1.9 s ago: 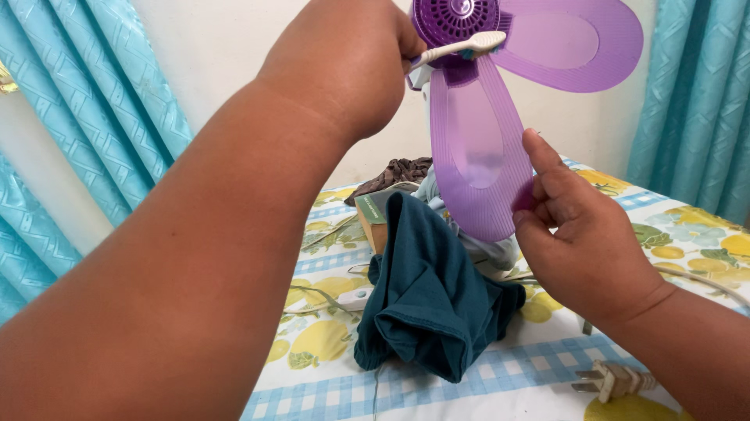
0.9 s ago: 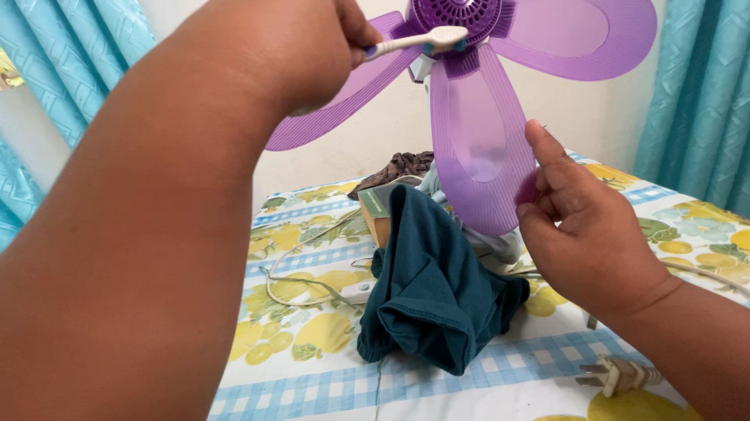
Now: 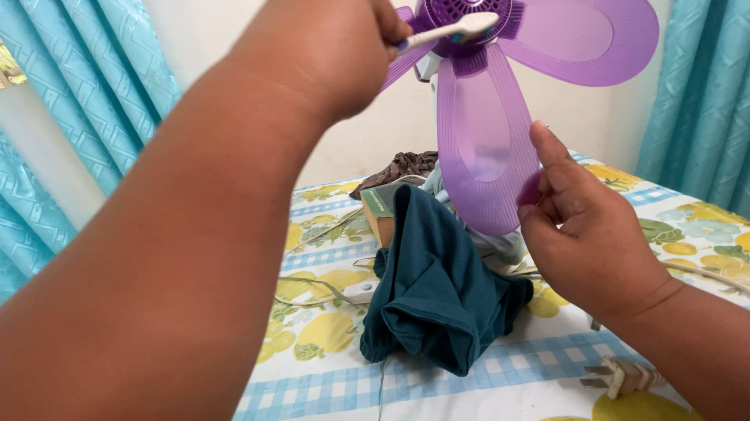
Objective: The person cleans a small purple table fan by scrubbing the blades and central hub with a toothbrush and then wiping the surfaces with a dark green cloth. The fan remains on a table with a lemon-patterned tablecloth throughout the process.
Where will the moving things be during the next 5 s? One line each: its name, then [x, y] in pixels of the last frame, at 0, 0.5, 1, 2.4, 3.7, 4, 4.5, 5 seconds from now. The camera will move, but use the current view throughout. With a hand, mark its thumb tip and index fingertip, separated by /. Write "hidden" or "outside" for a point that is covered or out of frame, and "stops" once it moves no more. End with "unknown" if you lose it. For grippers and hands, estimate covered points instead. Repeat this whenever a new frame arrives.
white and purple toothbrush: [417, 41] [454, 93] [433, 104] [505, 111] [508, 127] [519, 116] [521, 106] [501, 206]
left hand: [384, 46]/[400, 33] [415, 115]/[442, 96] [415, 139]/[428, 111] [526, 141]/[511, 135] [465, 223]/[472, 204] [463, 233]/[439, 181] [447, 198]/[418, 134] [451, 222]/[414, 152]
right hand: [526, 218]/[533, 128] [529, 220]/[536, 130] [527, 220]/[537, 134] [507, 221]/[511, 194] [570, 177]/[552, 137] [572, 176]/[540, 135] [583, 153]/[538, 116] [569, 237]/[518, 197]

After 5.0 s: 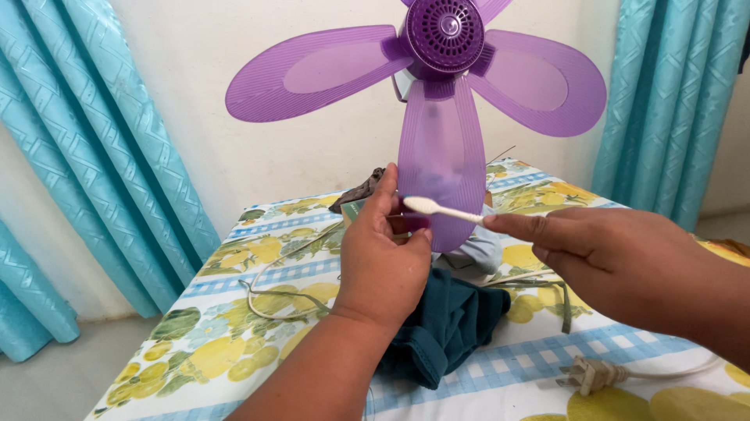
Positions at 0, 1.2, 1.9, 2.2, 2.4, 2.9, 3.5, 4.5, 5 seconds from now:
white and purple toothbrush: [473, 218] [534, 232] [552, 279] [565, 313] stops
dark green cloth: [445, 325] [445, 325] [432, 322] [482, 284] [496, 273] [447, 286] [512, 258] [464, 305] [463, 305]
purple table fan: [441, 91] [442, 91] [443, 93] [442, 95] [438, 94] [425, 88] [440, 89] [433, 90] [432, 90]
left hand: [428, 232]/[392, 165] [412, 228]/[388, 169] [410, 225]/[387, 169] [406, 222]/[385, 169] [417, 219]/[379, 164] [450, 232]/[410, 177] [445, 236]/[407, 174] [426, 236]/[372, 167] [447, 242]/[376, 165]
right hand: [535, 246]/[490, 209] [575, 265]/[567, 240] [497, 309]/[498, 307] [528, 167]/[514, 193] [533, 138]/[518, 160] [469, 160]/[438, 172] [483, 159]/[505, 115] [459, 204]/[439, 158] [461, 192]/[454, 144]

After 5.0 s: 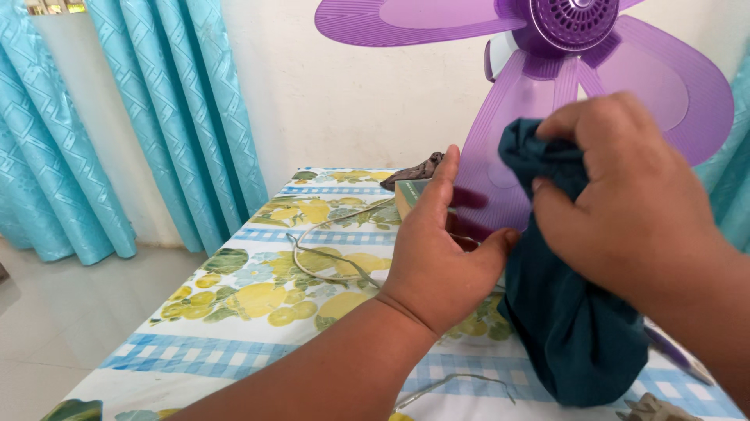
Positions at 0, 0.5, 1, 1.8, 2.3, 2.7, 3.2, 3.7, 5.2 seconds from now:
dark green cloth: [568, 298] [562, 306] [553, 287] [535, 270] [565, 246] [591, 271] [573, 242] [589, 283] [689, 250]
left hand: [515, 238]/[453, 144] [524, 237]/[452, 141] [537, 169]/[511, 144] [524, 94]/[508, 135] [536, 89]/[511, 109] [600, 67]/[560, 81] [536, 57]/[500, 114] [553, 35]/[550, 116] [466, 165]/[472, 152]
right hand: [544, 188]/[550, 135] [525, 217]/[536, 178] [559, 156]/[539, 149] [531, 160]/[504, 123] [586, 110]/[538, 124] [569, 99]/[523, 105] [588, 105]/[580, 64] [655, 73]/[561, 29] [646, 93]/[612, 121]

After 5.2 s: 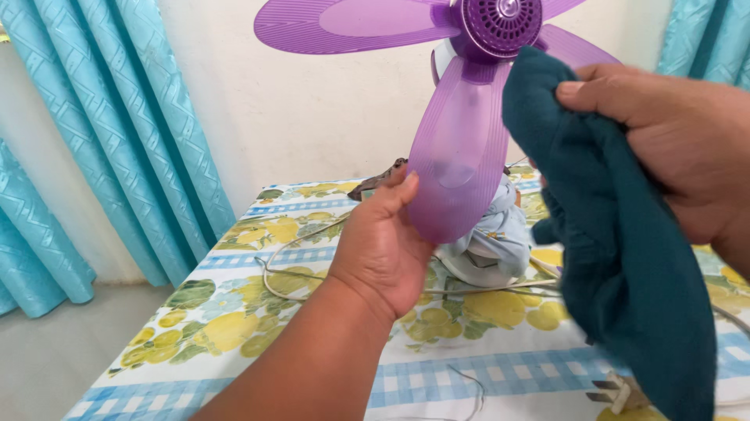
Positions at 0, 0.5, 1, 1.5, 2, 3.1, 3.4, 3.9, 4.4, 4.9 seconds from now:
dark green cloth: [621, 234] [617, 218] [606, 316] [601, 232] [497, 226] [493, 214] [480, 248] [470, 245] [468, 244] [600, 238]
purple table fan: [480, 76] [481, 81] [494, 74] [489, 52] [494, 72] stops
left hand: [413, 173]/[420, 159] [409, 173]/[452, 153] [416, 170]/[452, 154] [417, 172]/[453, 151] [414, 172]/[444, 146] [413, 174]/[445, 147] [411, 175]/[446, 147] [412, 173]/[449, 148] [414, 173]/[453, 150] [428, 174]/[450, 155]
right hand: [566, 90]/[544, 117] [527, 95]/[532, 48] [519, 201]/[479, 168] [532, 112]/[497, 80] [516, 259]/[467, 231] [537, 238]/[478, 195] [507, 260]/[458, 220] [498, 257]/[460, 219] [496, 251]/[460, 213] [569, 124]/[601, 92]

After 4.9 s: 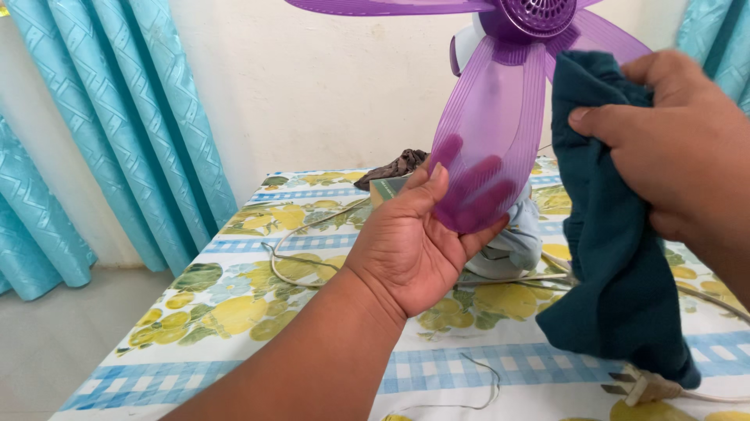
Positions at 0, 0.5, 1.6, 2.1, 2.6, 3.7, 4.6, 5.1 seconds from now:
dark green cloth: [609, 234] [557, 244] [554, 237] [542, 235] [553, 277] [565, 242] [564, 284] [556, 253]
left hand: [441, 164]/[462, 146] [471, 182]/[457, 167] [479, 180]/[473, 185] [476, 179]/[467, 189] [480, 178]/[474, 199] [450, 168]/[449, 142] [460, 179]/[443, 129] [459, 180]/[446, 132]
right hand: [584, 118]/[617, 86] [542, 114]/[496, 118] [558, 146]/[518, 123] [544, 143]/[513, 113] [523, 222]/[482, 166] [550, 164]/[511, 125] [533, 202]/[493, 171] [546, 166]/[512, 129]

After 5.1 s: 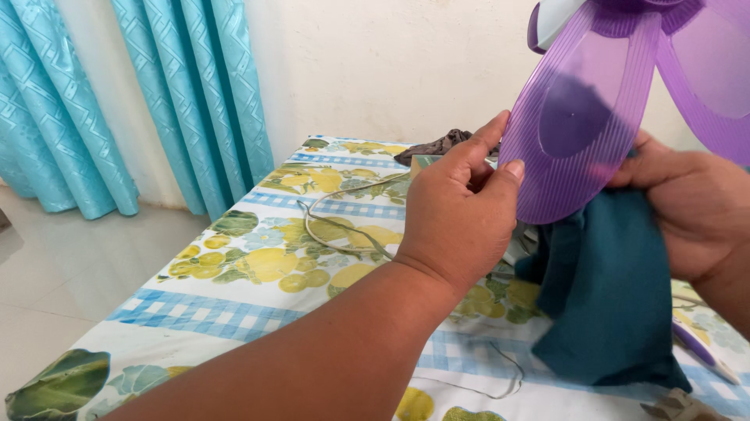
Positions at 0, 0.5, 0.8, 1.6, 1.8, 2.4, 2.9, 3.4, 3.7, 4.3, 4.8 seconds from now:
dark green cloth: [607, 263] [612, 260] [616, 255] [605, 256] [625, 258] [612, 219] [621, 280] [645, 239] [611, 272] [618, 225] [592, 247]
left hand: [521, 167]/[513, 115] [517, 167]/[510, 116] [519, 169]/[503, 111] [522, 167]/[497, 93] [525, 171]/[500, 97] [535, 178]/[510, 101] [532, 177]/[509, 101] [534, 182]/[515, 105] [534, 183]/[511, 105] [534, 181]/[512, 102] [539, 181]/[496, 102]
right hand: [614, 169]/[580, 125] [626, 146]/[594, 129] [623, 150]/[601, 105] [580, 155]/[541, 126] [599, 154]/[558, 119] [639, 97]/[609, 50] [588, 173]/[547, 147] [634, 129]/[593, 83] [591, 166]/[551, 152] [625, 109]/[597, 70] [576, 124]/[551, 111]

